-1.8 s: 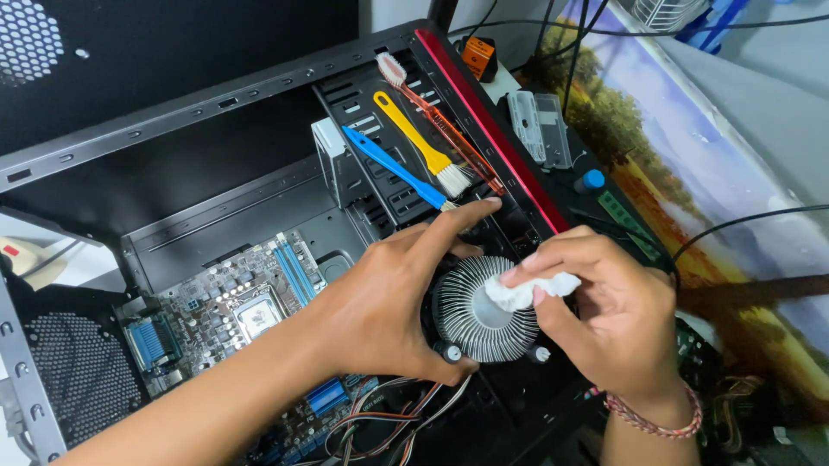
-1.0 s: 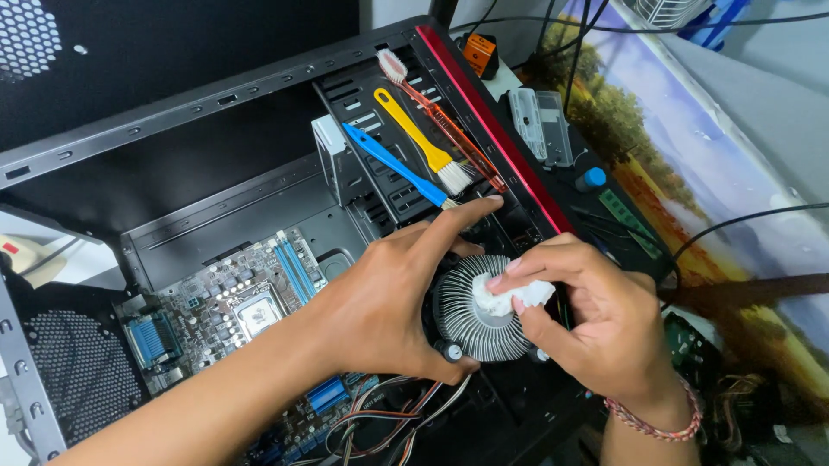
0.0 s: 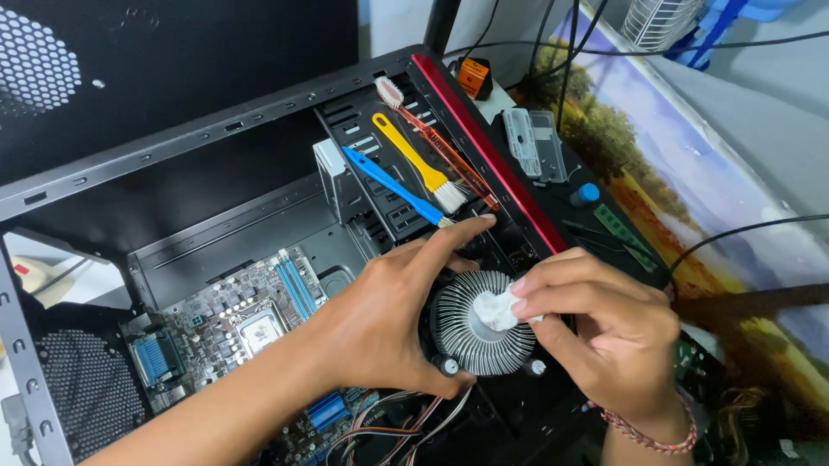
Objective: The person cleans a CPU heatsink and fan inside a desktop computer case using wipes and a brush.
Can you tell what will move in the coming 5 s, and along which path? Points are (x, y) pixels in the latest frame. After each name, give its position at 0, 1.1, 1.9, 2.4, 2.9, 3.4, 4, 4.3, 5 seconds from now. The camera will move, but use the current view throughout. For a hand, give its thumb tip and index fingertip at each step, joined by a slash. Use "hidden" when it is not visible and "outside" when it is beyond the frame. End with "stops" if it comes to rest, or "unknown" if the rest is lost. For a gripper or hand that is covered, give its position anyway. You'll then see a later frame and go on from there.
crumpled white wipe: (499, 309) (490, 322) (494, 317) (480, 322) (502, 312) (497, 331) (497, 332) (477, 307) (519, 331)
right hand: (533, 304)/(530, 300) (497, 326)/(494, 303) (503, 323)/(500, 303) (489, 330)/(484, 307) (511, 310)/(509, 295) (507, 326)/(503, 318) (509, 328)/(503, 317) (496, 307)/(485, 290) (525, 328)/(518, 313)

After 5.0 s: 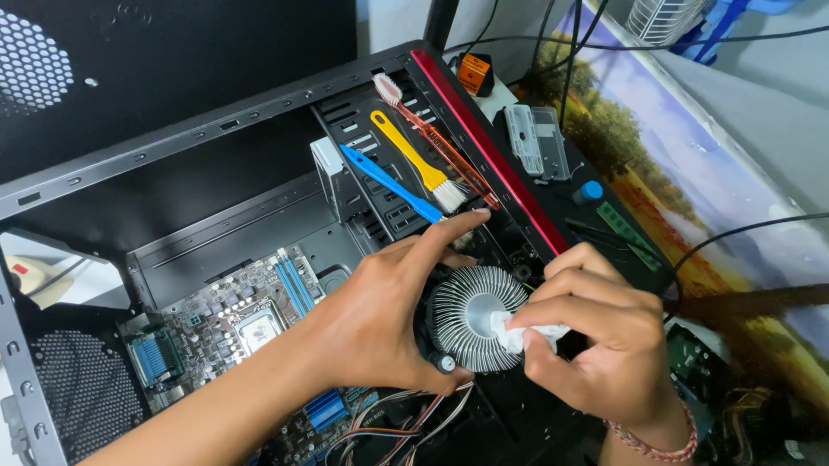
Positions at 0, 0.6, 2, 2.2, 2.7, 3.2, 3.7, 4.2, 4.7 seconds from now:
crumpled white wipe: (521, 334) (498, 337) (489, 312) (490, 310) (483, 316) (498, 346) (501, 345) (506, 339) (494, 299)
right hand: (527, 331)/(519, 316) (505, 334)/(501, 323) (506, 328)/(502, 293) (507, 328)/(516, 294) (495, 333)/(483, 298) (513, 351)/(500, 332) (515, 348)/(501, 329) (516, 338)/(509, 326) (511, 303)/(500, 281)

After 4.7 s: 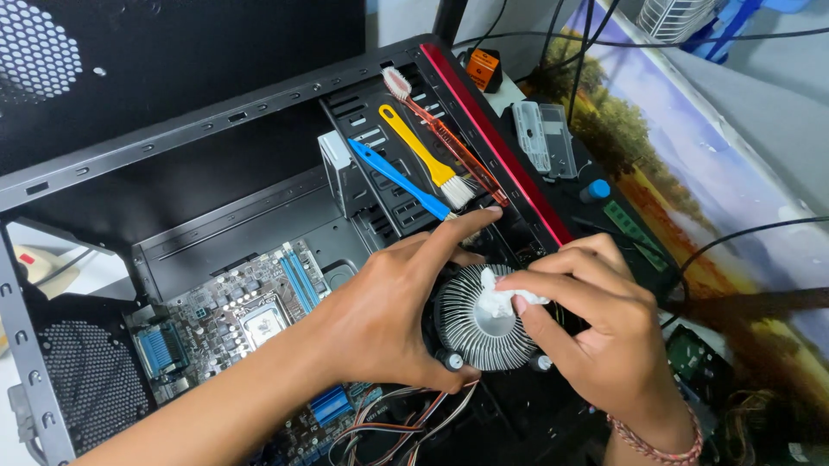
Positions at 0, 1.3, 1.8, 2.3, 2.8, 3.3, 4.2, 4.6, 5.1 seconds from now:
crumpled white wipe: (503, 296) (541, 250) (613, 214) (583, 205) (576, 204) (584, 203) (608, 201) stops
round finned CPU heatsink with fan: (492, 316) (502, 319) (512, 314) (509, 306) (515, 307) (517, 322) (513, 333) (511, 326) (506, 325)
left hand: (470, 381)/(495, 211) (474, 389)/(508, 207) (485, 392)/(509, 197) (480, 377)/(499, 201) (484, 367)/(509, 217) (487, 396)/(515, 228) (495, 413)/(519, 235) (487, 403)/(518, 232) (485, 402)/(512, 241)
right hand: (519, 301)/(509, 278) (554, 276)/(564, 249) (642, 243)/(645, 217) (591, 219)/(597, 212) (592, 206)/(600, 195) (583, 130)/(588, 107) (433, 164)/(448, 146) (453, 132)/(462, 123) (455, 131)/(454, 99)

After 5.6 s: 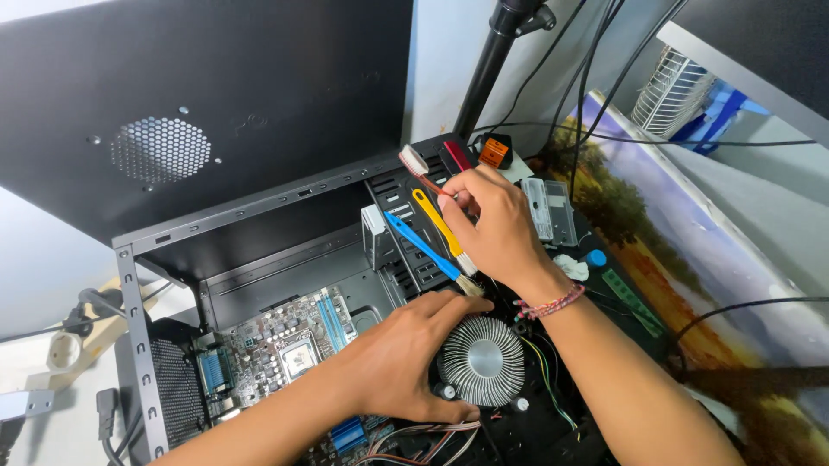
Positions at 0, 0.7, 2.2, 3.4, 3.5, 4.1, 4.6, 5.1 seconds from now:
red toothbrush: (452, 198) (458, 225) (494, 265) (493, 265) (487, 270) stops
round finned CPU heatsink with fan: (483, 360) (473, 368) (428, 340) stops
left hand: (470, 421)/(489, 304) (453, 421)/(469, 317) (402, 389)/(430, 296) stops
right hand: (443, 198)/(448, 195) (444, 214)/(447, 236) (460, 316)/(490, 290) (455, 319)/(489, 291) (452, 325)/(485, 297) (451, 325)/(484, 297) (456, 321)/(484, 290) (454, 326)/(486, 296)

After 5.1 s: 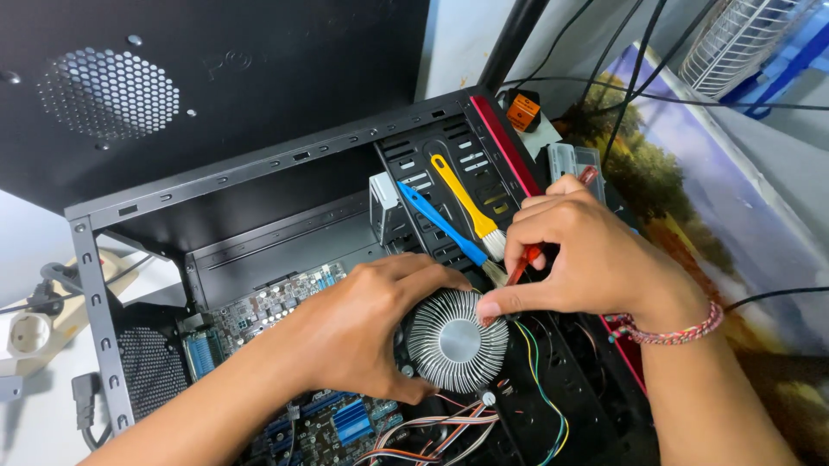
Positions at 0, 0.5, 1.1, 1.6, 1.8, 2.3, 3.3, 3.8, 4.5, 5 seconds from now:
red toothbrush: (530, 254) (529, 251) (537, 246) (532, 251) (539, 243) (544, 234) (541, 239) (538, 242) (542, 234) (536, 242)
right hand: (489, 322)/(528, 286) (486, 322)/(525, 283) (490, 315)/(532, 281) (489, 322)/(529, 281) (492, 310)/(533, 275) (495, 300)/(538, 266) (492, 305)/(535, 269) (490, 311)/(530, 275) (492, 300)/(537, 266) (488, 310)/(528, 274)

